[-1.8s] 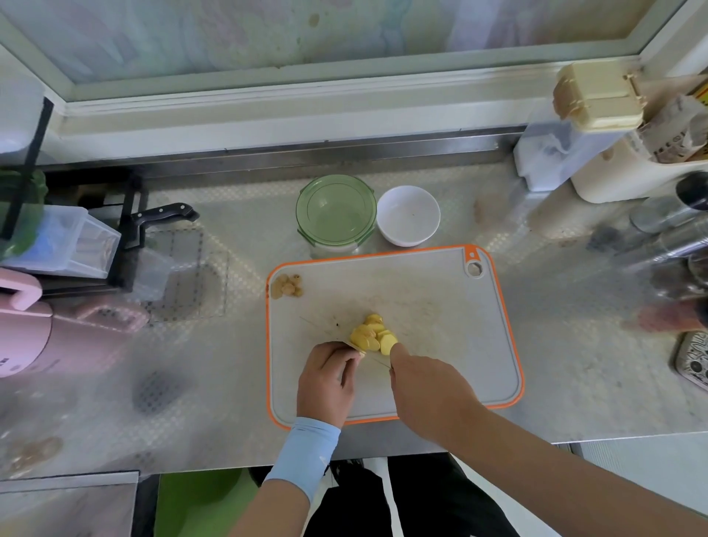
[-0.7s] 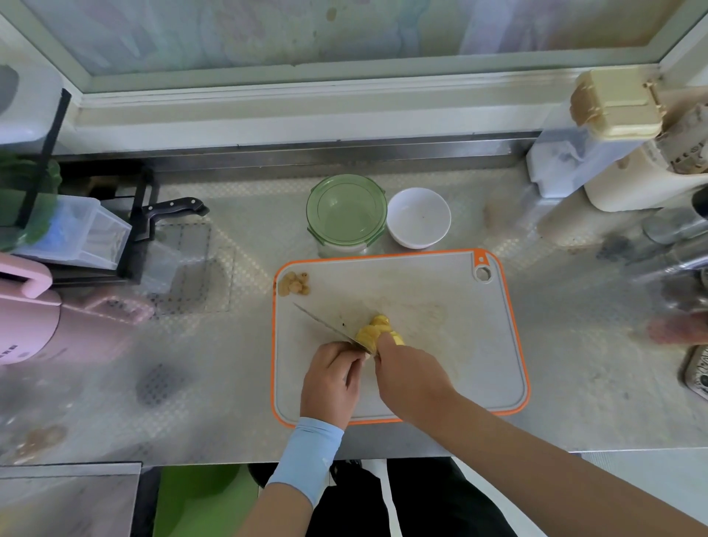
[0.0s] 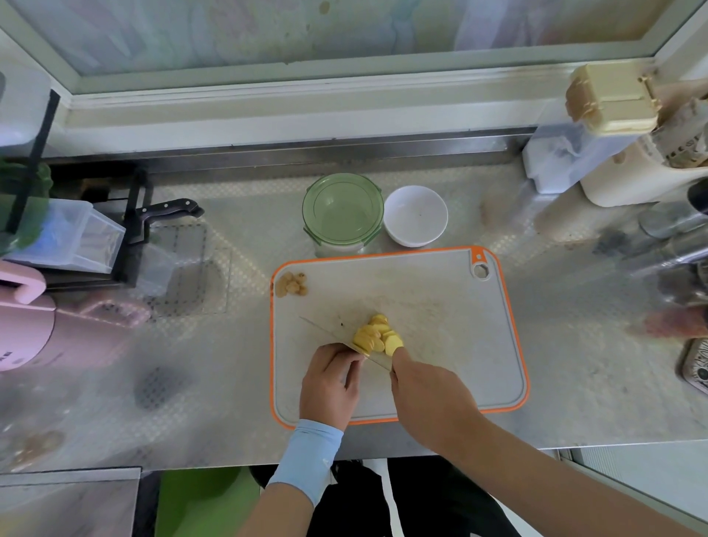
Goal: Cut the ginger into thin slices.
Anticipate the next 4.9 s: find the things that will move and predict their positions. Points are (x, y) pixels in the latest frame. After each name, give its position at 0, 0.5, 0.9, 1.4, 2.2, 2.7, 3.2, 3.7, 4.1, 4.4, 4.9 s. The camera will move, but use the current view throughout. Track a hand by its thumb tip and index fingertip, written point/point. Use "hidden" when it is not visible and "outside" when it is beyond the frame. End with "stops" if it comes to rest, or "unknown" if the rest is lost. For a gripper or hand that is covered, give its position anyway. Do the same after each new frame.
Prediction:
black-handled cleaver: (363, 354) (364, 357) (359, 353) (362, 351) (353, 351) (364, 360) (366, 360) (363, 357) (356, 351) (353, 344) (360, 356)
right hand: (402, 374)/(397, 355) (405, 375)/(399, 355) (401, 374)/(393, 355) (400, 371)/(395, 356) (394, 372)/(390, 353) (407, 382)/(401, 375) (408, 384)/(403, 373) (403, 379)/(396, 358) (393, 374)/(389, 364) (387, 360)/(383, 335) (392, 376)/(392, 369)

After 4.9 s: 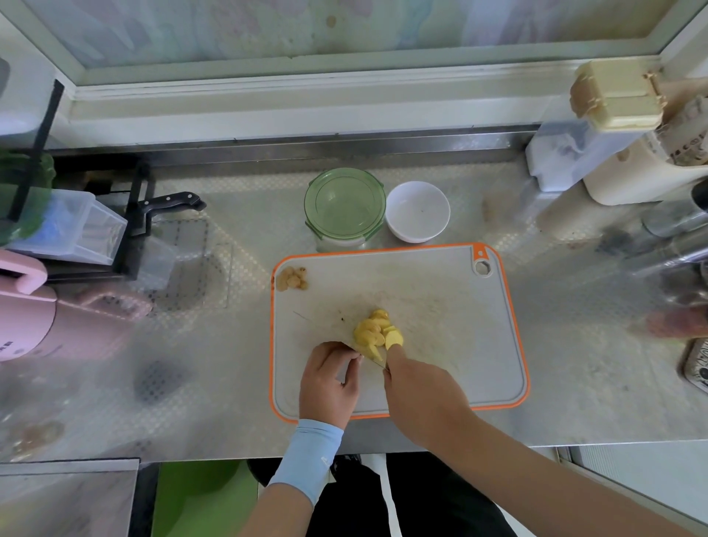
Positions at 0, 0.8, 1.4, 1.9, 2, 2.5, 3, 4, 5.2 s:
black-handled cleaver: (360, 350) (364, 355) (357, 350) (348, 342) (344, 340) (348, 346) (365, 359) (362, 359) (357, 355)
right hand: (392, 370)/(392, 364) (400, 375)/(404, 374) (393, 370)/(391, 360) (383, 367)/(378, 347) (376, 357)/(374, 349) (383, 363)/(386, 359) (400, 377)/(406, 378) (408, 400)/(406, 385) (398, 377)/(393, 366)

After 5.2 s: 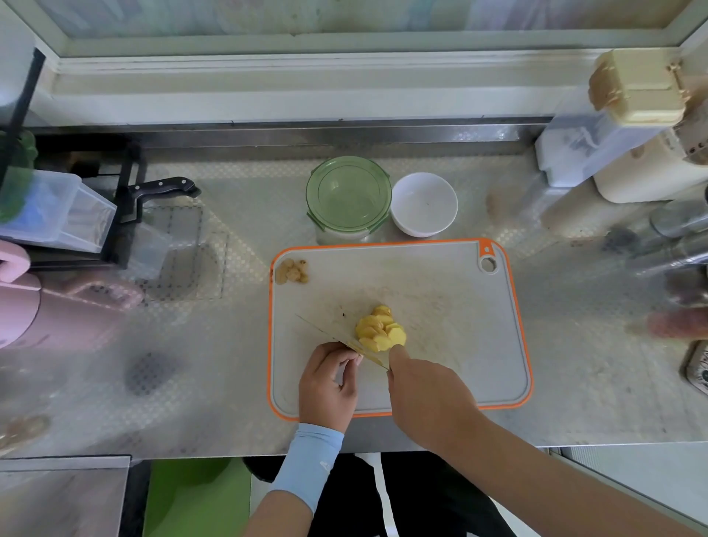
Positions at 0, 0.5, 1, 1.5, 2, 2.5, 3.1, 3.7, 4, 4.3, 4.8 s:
black-handled cleaver: (360, 352) (355, 348) (344, 340) (352, 335) (358, 355) (360, 355) (358, 355) (352, 351) (356, 352) (351, 349) (350, 348)
right hand: (401, 376)/(397, 364) (395, 374)/(391, 363) (391, 370)/(379, 348) (382, 348)/(387, 337) (394, 372)/(400, 375) (396, 373)/(402, 374) (401, 381)/(398, 372) (394, 375)/(391, 366) (396, 377)/(395, 370) (392, 377)/(390, 368) (389, 372)/(385, 358)

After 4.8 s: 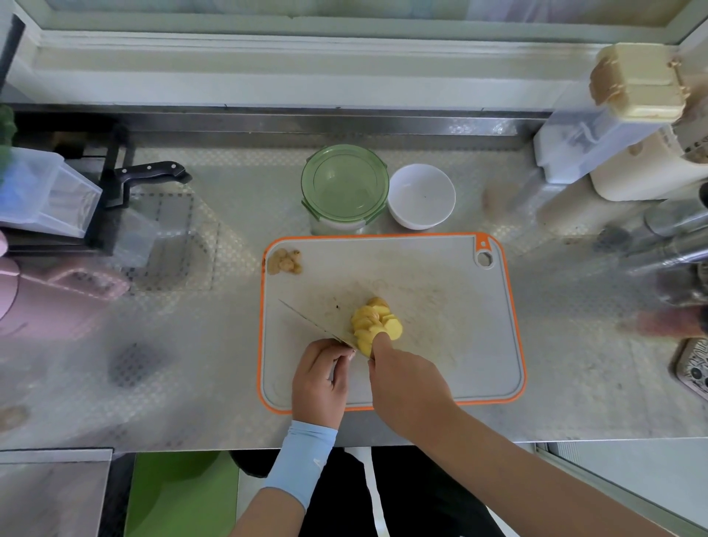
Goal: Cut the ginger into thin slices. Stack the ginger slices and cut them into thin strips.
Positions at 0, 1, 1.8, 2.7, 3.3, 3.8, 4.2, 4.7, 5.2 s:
black-handled cleaver: (343, 341) (346, 329) (368, 306) (429, 276) stops
loose pile of ginger slices: (376, 323) (376, 323) (376, 323) (376, 323) (376, 323) (367, 322) (327, 301) (332, 304) (326, 309)
left hand: (343, 352)/(347, 351) (346, 351)/(346, 350) (282, 308)/(298, 300) (382, 293)/(389, 271) (370, 315)/(372, 280) (356, 339)/(359, 298) (308, 319)/(310, 277) (317, 322)/(318, 277) (313, 339)/(305, 284)
right hand: (383, 366)/(379, 352) (372, 349)/(380, 336) (394, 331)/(403, 323) (469, 301)/(459, 290) (434, 310)/(422, 283) (366, 356)/(374, 306) (333, 322)/(335, 284) (366, 357)/(366, 347) (340, 331)/(340, 298)

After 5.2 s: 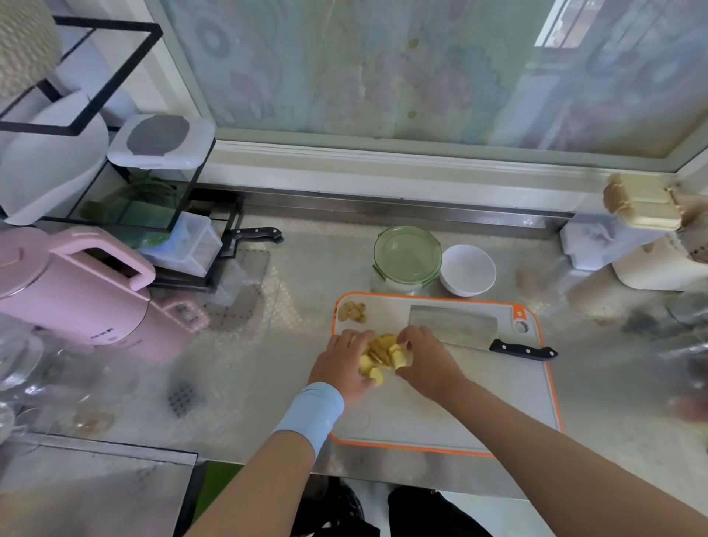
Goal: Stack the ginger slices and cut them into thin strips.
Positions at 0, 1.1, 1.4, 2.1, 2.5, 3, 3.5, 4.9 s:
loose pile of ginger slices: (382, 355) (379, 361) (363, 360) (383, 346) (369, 339) stops
small stack of ginger slices: hidden (392, 341) (401, 360) (407, 341) (428, 354) (446, 381) (447, 395) (446, 395)
left hand: (374, 377)/(371, 330) (391, 374)/(361, 322) (349, 366)/(353, 330) (385, 356)/(391, 326) (409, 356)/(425, 340) (423, 386)/(433, 376) (429, 387)/(438, 382) (444, 397)/(440, 381)
right hand: (398, 373)/(399, 345) (394, 347)/(390, 337) (407, 372)/(405, 367) (411, 350)/(411, 347) (425, 356)/(429, 353) (433, 385)/(439, 379) (438, 399)/(448, 398) (446, 393)/(448, 389)

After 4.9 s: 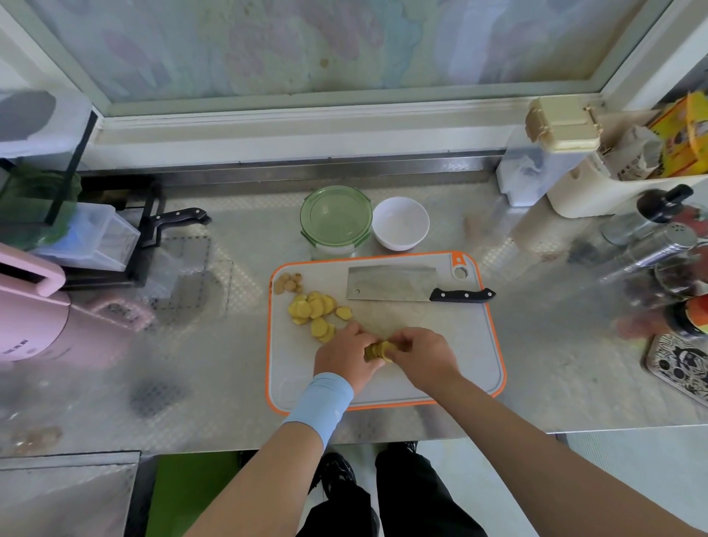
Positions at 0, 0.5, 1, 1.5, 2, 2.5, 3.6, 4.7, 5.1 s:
small stack of ginger slices: (377, 351) (380, 351) (388, 350) (384, 352) (387, 351) (382, 354) (382, 354) (382, 354) (397, 352)
single round ginger slice: (344, 313) (344, 313) (344, 313) (344, 313) (344, 313) (341, 310) (397, 340) (403, 340) hidden
single round ginger slice: (319, 328) (319, 328) (319, 328) (319, 328) (319, 328) (325, 331) (347, 329) hidden hidden
left hand: (385, 354)/(381, 338) (383, 356)/(381, 343) (388, 353)/(384, 339) (388, 353)/(384, 341) (379, 339)/(375, 324) (323, 333)/(320, 322) (342, 326)/(344, 322) (395, 341)/(395, 328) (398, 357)/(396, 335)
right hand: (385, 349)/(388, 345) (388, 351)/(392, 350) (396, 349)/(403, 350) (391, 348)/(400, 353) (398, 337)/(391, 335) (341, 309)/(345, 304) (400, 334)/(394, 329) (412, 344)/(411, 342) (411, 353)/(414, 349)

